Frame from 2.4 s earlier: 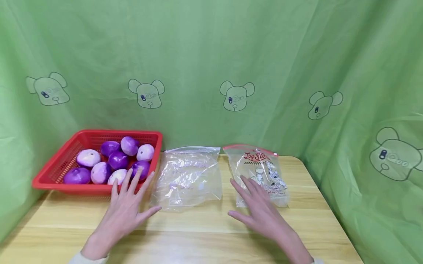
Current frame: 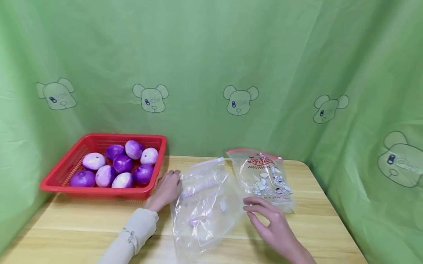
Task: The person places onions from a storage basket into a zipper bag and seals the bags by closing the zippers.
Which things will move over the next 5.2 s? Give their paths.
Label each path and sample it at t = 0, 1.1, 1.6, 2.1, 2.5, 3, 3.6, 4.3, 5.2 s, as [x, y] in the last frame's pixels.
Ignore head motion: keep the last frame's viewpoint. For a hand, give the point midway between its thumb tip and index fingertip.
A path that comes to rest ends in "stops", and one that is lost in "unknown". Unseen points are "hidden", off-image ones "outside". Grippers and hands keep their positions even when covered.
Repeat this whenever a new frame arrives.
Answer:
clear zipper bag with purple print: [207, 205] [200, 192] [202, 179] [200, 176] [205, 169] [202, 198] [196, 197] [213, 181] [206, 188]
left hand: [191, 176] [185, 165] [196, 183] [202, 178] [183, 174] [186, 173] [187, 169] [198, 173] [194, 172]
right hand: [255, 211] [245, 194] [212, 177] [210, 184] [226, 176] [235, 173] [223, 189] [247, 171] [218, 171]

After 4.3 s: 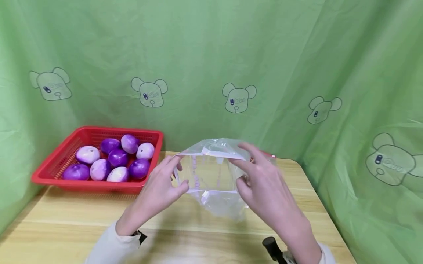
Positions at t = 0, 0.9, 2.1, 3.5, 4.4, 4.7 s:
clear zipper bag with purple print: [213, 176] [204, 183] [202, 176] [202, 178] [203, 176] [204, 175]
dark purple onion: [139, 169] [139, 169] [139, 169] [141, 167] [146, 154] [163, 153]
left hand: [197, 168] [192, 168] [175, 167] [153, 163] [159, 152] [173, 154]
right hand: [246, 167] [217, 166] [214, 161] [215, 166] [216, 164] [217, 162]

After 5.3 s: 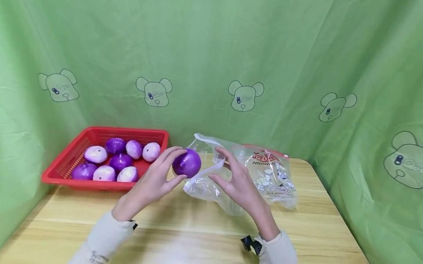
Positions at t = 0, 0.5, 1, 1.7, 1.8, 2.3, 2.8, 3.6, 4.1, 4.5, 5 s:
dark purple onion: [187, 164] [218, 186] stops
purple and white onion: [128, 175] [128, 175] [128, 175] [128, 175] [128, 175] [131, 174] [131, 173] [138, 164] [150, 157] [162, 157] [172, 157]
left hand: [197, 163] [192, 163] [174, 165] [152, 162] [150, 162] [149, 166] [152, 171] [156, 157] [163, 149] [172, 149] [182, 154]

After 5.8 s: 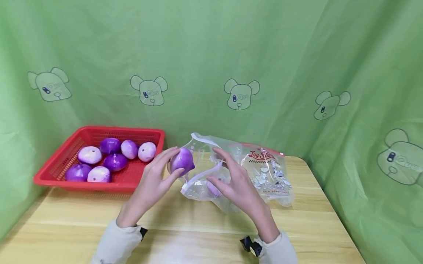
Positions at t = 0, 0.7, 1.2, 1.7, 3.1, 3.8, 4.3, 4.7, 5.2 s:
purple and white onion: [182, 161] [201, 174] stops
purple and white onion: [98, 175] [98, 175] [98, 175] [98, 175] [112, 173] [108, 170] [115, 158] [124, 154] [137, 151]
left hand: [192, 159] [174, 153] [151, 153] [135, 161] [120, 175] [120, 166] [126, 153] [134, 150] [147, 148]

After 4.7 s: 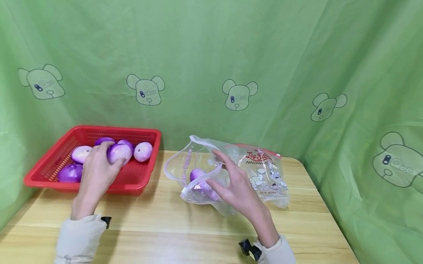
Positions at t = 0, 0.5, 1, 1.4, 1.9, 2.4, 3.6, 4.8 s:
purple and white onion: [120, 155] [133, 153] [151, 154] [175, 163] [181, 164] [187, 168] [193, 186] [193, 186]
left hand: [130, 150] [143, 149] [160, 152] [182, 162] [189, 163] [193, 172] [171, 161] [131, 155]
right hand: [221, 166] [221, 166] [221, 166] [218, 167] [213, 170] [210, 172] [216, 167] unknown

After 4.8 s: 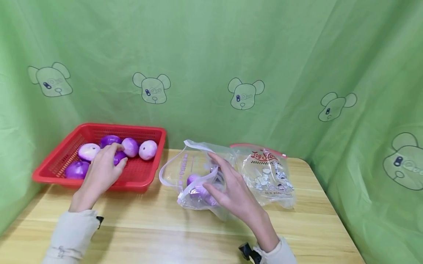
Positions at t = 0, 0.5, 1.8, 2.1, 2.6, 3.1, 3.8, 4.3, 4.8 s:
dark purple onion: [77, 170] [77, 170] [86, 170] [87, 170] [93, 165] [104, 159] [125, 157] [145, 155] [154, 154]
left hand: [136, 153] [124, 156] [100, 167] [101, 167] [107, 163] [117, 156] [136, 154] [153, 154] [162, 154]

